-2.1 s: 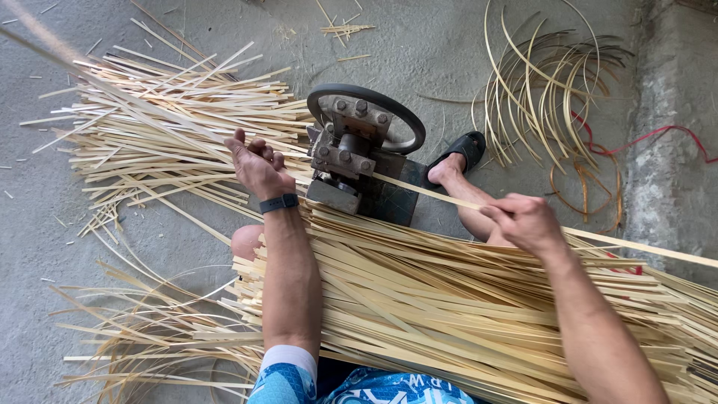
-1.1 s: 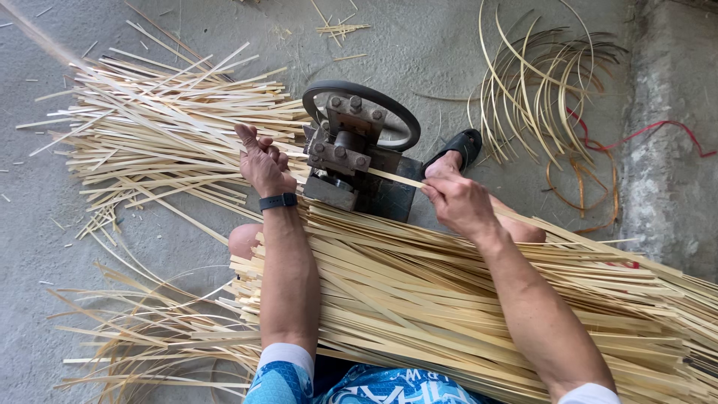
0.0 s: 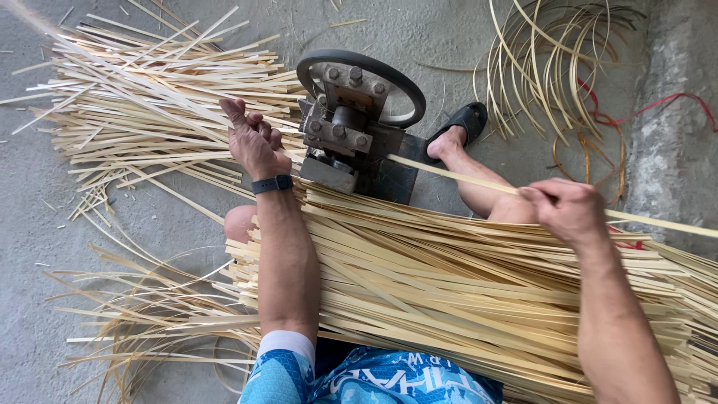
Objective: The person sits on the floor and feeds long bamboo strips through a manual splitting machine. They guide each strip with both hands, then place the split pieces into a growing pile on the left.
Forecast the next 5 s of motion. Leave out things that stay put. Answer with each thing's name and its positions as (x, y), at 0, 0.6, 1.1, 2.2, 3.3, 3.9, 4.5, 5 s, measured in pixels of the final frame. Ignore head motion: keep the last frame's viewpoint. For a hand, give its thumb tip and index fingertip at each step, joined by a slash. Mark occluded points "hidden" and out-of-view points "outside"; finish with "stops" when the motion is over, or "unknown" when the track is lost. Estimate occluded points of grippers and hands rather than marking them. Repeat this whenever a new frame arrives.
bunch of split bamboo strips: (146, 73) (175, 63) (129, 91) (187, 74) (163, 78) (242, 60) (233, 54) (233, 54)
long bamboo strip: (555, 200) (373, 144) hidden hidden hidden hidden hidden hidden
long bamboo strip: hidden hidden hidden (484, 227) (551, 207) (436, 151) hidden hidden
left hand: (222, 105)/(241, 101) (224, 103)/(250, 92) (220, 110)/(234, 103) (237, 102)/(250, 100) (229, 104)/(244, 99) (287, 79)/(299, 74) (283, 77)/(302, 75) (288, 79)/(305, 76)
right hand: (518, 190)/(521, 187) (426, 225)/(426, 217) (538, 202)/(538, 198) (454, 230)/(451, 225) (527, 199)/(530, 191) (477, 216)/(476, 196) (474, 199)/(473, 193) unknown

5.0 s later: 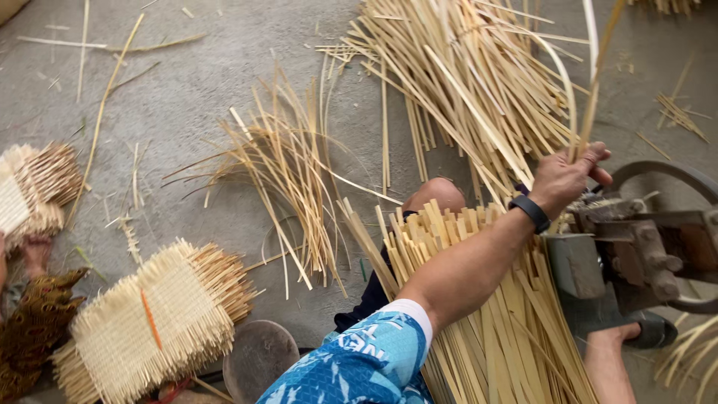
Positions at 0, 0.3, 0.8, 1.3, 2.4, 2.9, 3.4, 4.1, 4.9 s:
bunch of split bamboo strips: (583, 90) (576, 85) (558, 92) (557, 103) (570, 109) (570, 111) (559, 102) (548, 82) (530, 87)
long bamboo strip: hidden (599, 370) outside (670, 380) hidden hidden hidden hidden hidden
long bamboo strip: hidden hidden hidden hidden outside (598, 317) (555, 120) hidden hidden
long bamboo strip: hidden hidden hidden hidden hidden hidden hidden outside (598, 299)
left hand: (598, 149)/(607, 157) (588, 136)/(598, 146) (576, 132)/(581, 144) (584, 140)/(578, 146) (587, 141)/(583, 153) (583, 146)/(588, 159) (575, 141)/(579, 145) (552, 121)/(548, 127) (562, 132)/(545, 132)

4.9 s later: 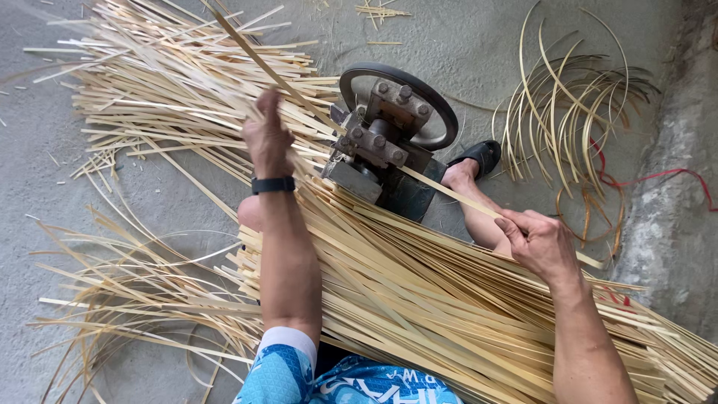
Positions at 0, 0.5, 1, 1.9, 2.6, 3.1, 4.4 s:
bunch of split bamboo strips: (213, 76) (248, 54) (154, 46) (236, 139) (102, 215) (253, 170) (184, 58)
long bamboo strip: (421, 177) (248, 62) hidden hidden hidden hidden hidden
thin flexible bamboo strip: hidden hidden hidden (500, 164) (381, 62) (469, 201) hidden
left hand: (267, 93)/(273, 95) (292, 86)/(304, 82) (195, 80)/(230, 58) (239, 278)/(260, 263) (177, 269)/(211, 247) (261, 280)/(288, 269) (228, 69)/(245, 66)
right hand: (498, 221)/(503, 211) (475, 254)/(475, 247) (466, 214)/(467, 200) (494, 187)/(504, 180) (618, 170)/(583, 182) (529, 202)/(548, 179) (454, 236)/(453, 228)

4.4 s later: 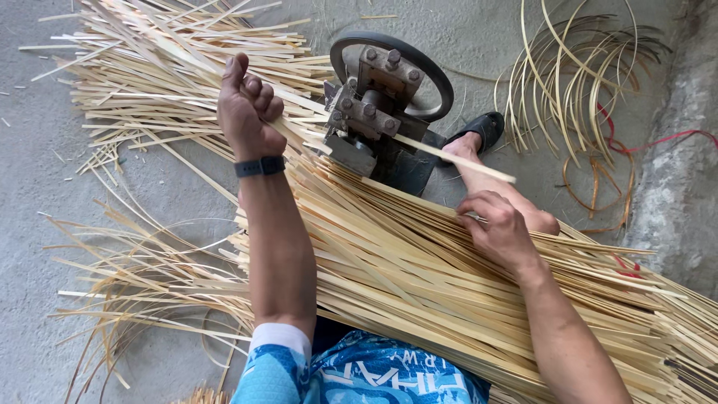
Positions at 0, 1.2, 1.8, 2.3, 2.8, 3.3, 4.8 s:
bunch of split bamboo strips: (185, 54) (231, 53) (238, 47) (252, 45) (254, 47) (218, 48) (196, 50)
long bamboo strip: hidden hidden (564, 201) (433, 155) (254, 54) hidden hidden
left hand: (228, 62)/(244, 59) (256, 72)/(280, 67) (276, 69)/(286, 72) (301, 72)/(311, 79) (293, 69)/(307, 71) (253, 70)/(272, 73) (250, 73)/(266, 73)
right hand: (459, 217)/(458, 209) (466, 213)/(464, 206) (533, 195)/(531, 184) (498, 185)/(503, 177) (475, 222)/(475, 217) (544, 197)/(539, 185) (509, 190)/(506, 183)

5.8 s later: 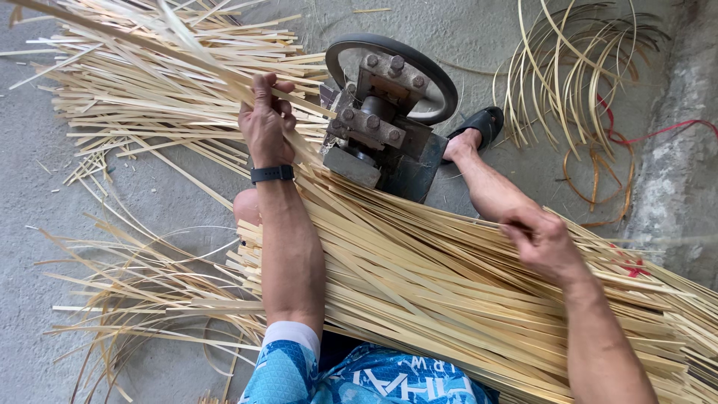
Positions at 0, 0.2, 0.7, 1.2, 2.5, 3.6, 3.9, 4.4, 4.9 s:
bunch of split bamboo strips: (202, 58) (166, 78) (192, 70) (212, 66) (211, 51) (208, 57) (203, 55) (208, 57) (192, 55)
long bamboo strip: (527, 229) (566, 212) (552, 206) (405, 149) hidden hidden hidden hidden hidden
long bamboo strip: hidden hidden hidden hidden hidden (397, 145) (238, 81) hidden hidden
long bamboo strip: hidden hidden hidden hidden hidden hidden (513, 233) (522, 243) (559, 244)
left hand: (253, 79)/(270, 79) (222, 89)/(243, 80) (252, 78)/(256, 86) (269, 76)/(272, 78) (272, 78)/(283, 80) (276, 77)/(277, 77) (265, 76)/(277, 77) (258, 74)/(273, 72) (238, 76)/(256, 72)
right hand: (505, 225)/(503, 224) (553, 213)/(558, 209) (533, 202)/(542, 197) (466, 227)/(465, 216) (472, 233)/(470, 224) (471, 221)/(471, 210) (487, 225)/(486, 221) (491, 239)/(493, 237) (554, 251)/(552, 234)

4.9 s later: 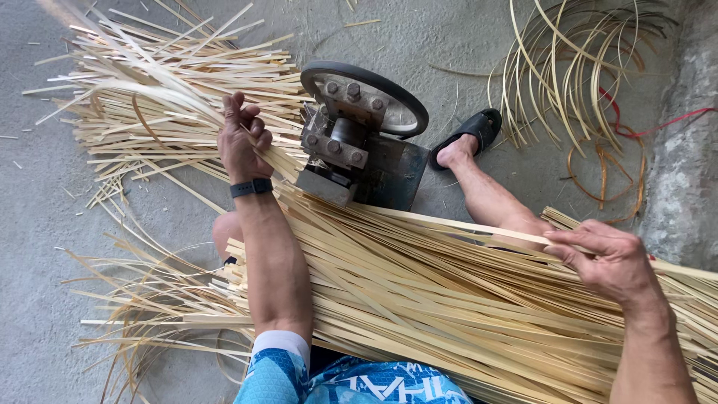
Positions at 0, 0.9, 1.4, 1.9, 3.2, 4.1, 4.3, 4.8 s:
bunch of split bamboo strips: (179, 84) (196, 75) (198, 77) (198, 74) (201, 75) (215, 74) (196, 102) (190, 104)
long bamboo strip: (555, 242) (404, 156) hidden hidden hidden hidden hidden hidden
long bamboo strip: hidden hidden (534, 247) (534, 212) hidden hidden hidden hidden
long bamboo strip: hidden hidden hidden hidden (508, 199) (232, 87) hidden hidden
long bamboo strip: hidden hidden hidden hidden hidden (540, 239) (572, 235) (514, 199)
left hand: (224, 99)/(243, 93) (256, 92)/(264, 91) (252, 93)/(264, 92) (258, 92)/(266, 94) (260, 92)/(268, 95) (290, 108)/(277, 102) (263, 111)/(258, 104) (242, 108)/(243, 95)
right hand: (550, 250)/(548, 233) (471, 225)/(476, 212) (519, 245)/(517, 238) (507, 206)/(510, 199) (456, 197)/(456, 183) (529, 239)/(524, 235) (573, 242)/(575, 238) (464, 210)/(467, 197)

